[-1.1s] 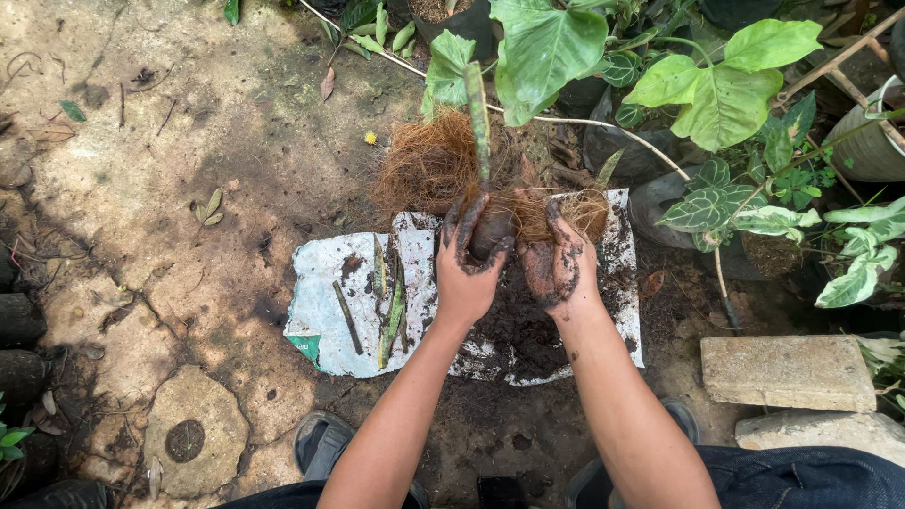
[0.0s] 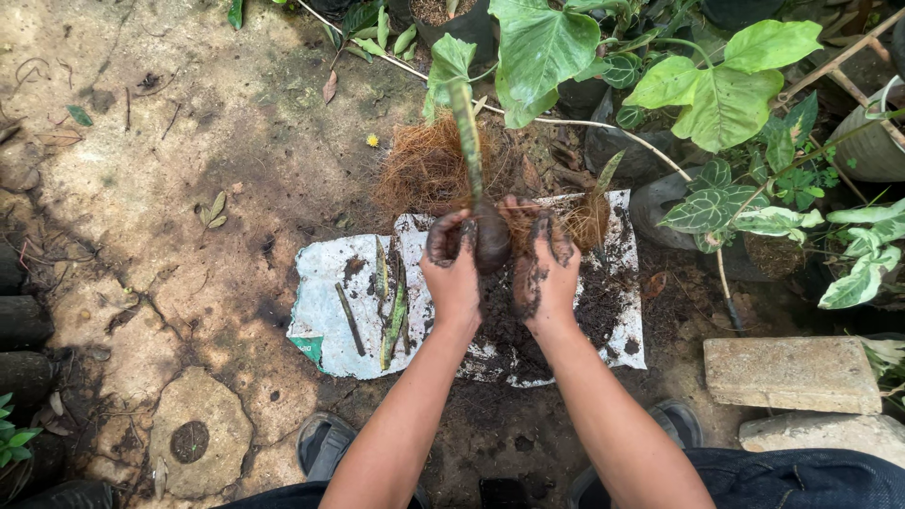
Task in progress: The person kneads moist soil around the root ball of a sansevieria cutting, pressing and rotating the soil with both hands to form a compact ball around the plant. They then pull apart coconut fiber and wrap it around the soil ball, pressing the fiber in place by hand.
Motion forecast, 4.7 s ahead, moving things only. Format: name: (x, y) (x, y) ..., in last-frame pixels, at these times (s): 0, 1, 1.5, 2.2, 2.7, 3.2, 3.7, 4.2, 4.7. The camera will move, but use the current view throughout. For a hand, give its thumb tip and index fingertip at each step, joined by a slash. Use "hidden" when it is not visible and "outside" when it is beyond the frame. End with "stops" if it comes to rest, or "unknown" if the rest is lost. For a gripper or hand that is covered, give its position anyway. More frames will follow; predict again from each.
sansevieria cutting with soil ball: (488, 233) (496, 233) (481, 237) (483, 242) (509, 244) (521, 242) (537, 236) (542, 237) (525, 245)
small tuft of coconut fiber: (529, 226) (513, 221) (480, 235) (477, 232) (496, 244) (506, 245) (516, 253) (516, 242) (495, 246)
left hand: (474, 227)/(470, 209) (519, 271)/(510, 225) (497, 260)/(494, 232) (460, 231)/(454, 234) (500, 248)/(497, 220) (517, 281)/(471, 219) (530, 289)/(522, 245) (505, 249)/(422, 204) (512, 256)/(507, 228)
right hand: (539, 226)/(530, 213) (542, 216)/(534, 199) (458, 270)/(476, 260) (551, 215)/(525, 212) (530, 230)/(506, 227) (538, 235)/(532, 226) (542, 229)/(540, 224) (554, 223)/(552, 214) (530, 232)/(535, 222)

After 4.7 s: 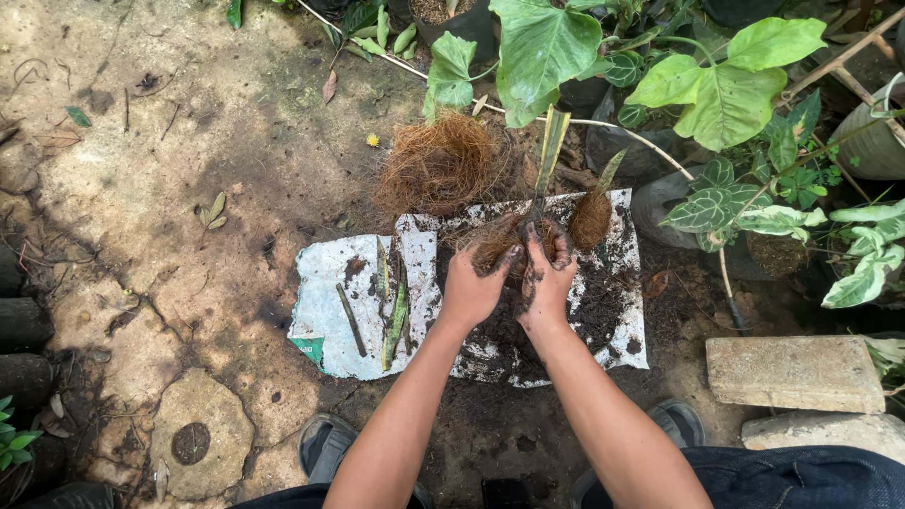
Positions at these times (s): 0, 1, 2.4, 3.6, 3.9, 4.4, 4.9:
sansevieria cutting with soil ball: (526, 243) (516, 247) (527, 251) (476, 237) (489, 245) (487, 245) (501, 253)
small tuft of coconut fiber: (496, 245) (504, 255) (520, 258) (476, 244) (487, 254) (487, 252) (501, 260)
left hand: (514, 254)/(508, 226) (480, 237)/(477, 234) (492, 233)/(492, 219) (443, 231)/(462, 229) (462, 237)/(481, 235) (461, 236)/(484, 239) (469, 243)/(488, 243)
right hand: (532, 231)/(537, 221) (532, 235)/(537, 227) (548, 232)/(527, 229) (531, 232)/(528, 202) (508, 252)/(503, 225) (512, 240)/(498, 230) (531, 231)/(510, 225)

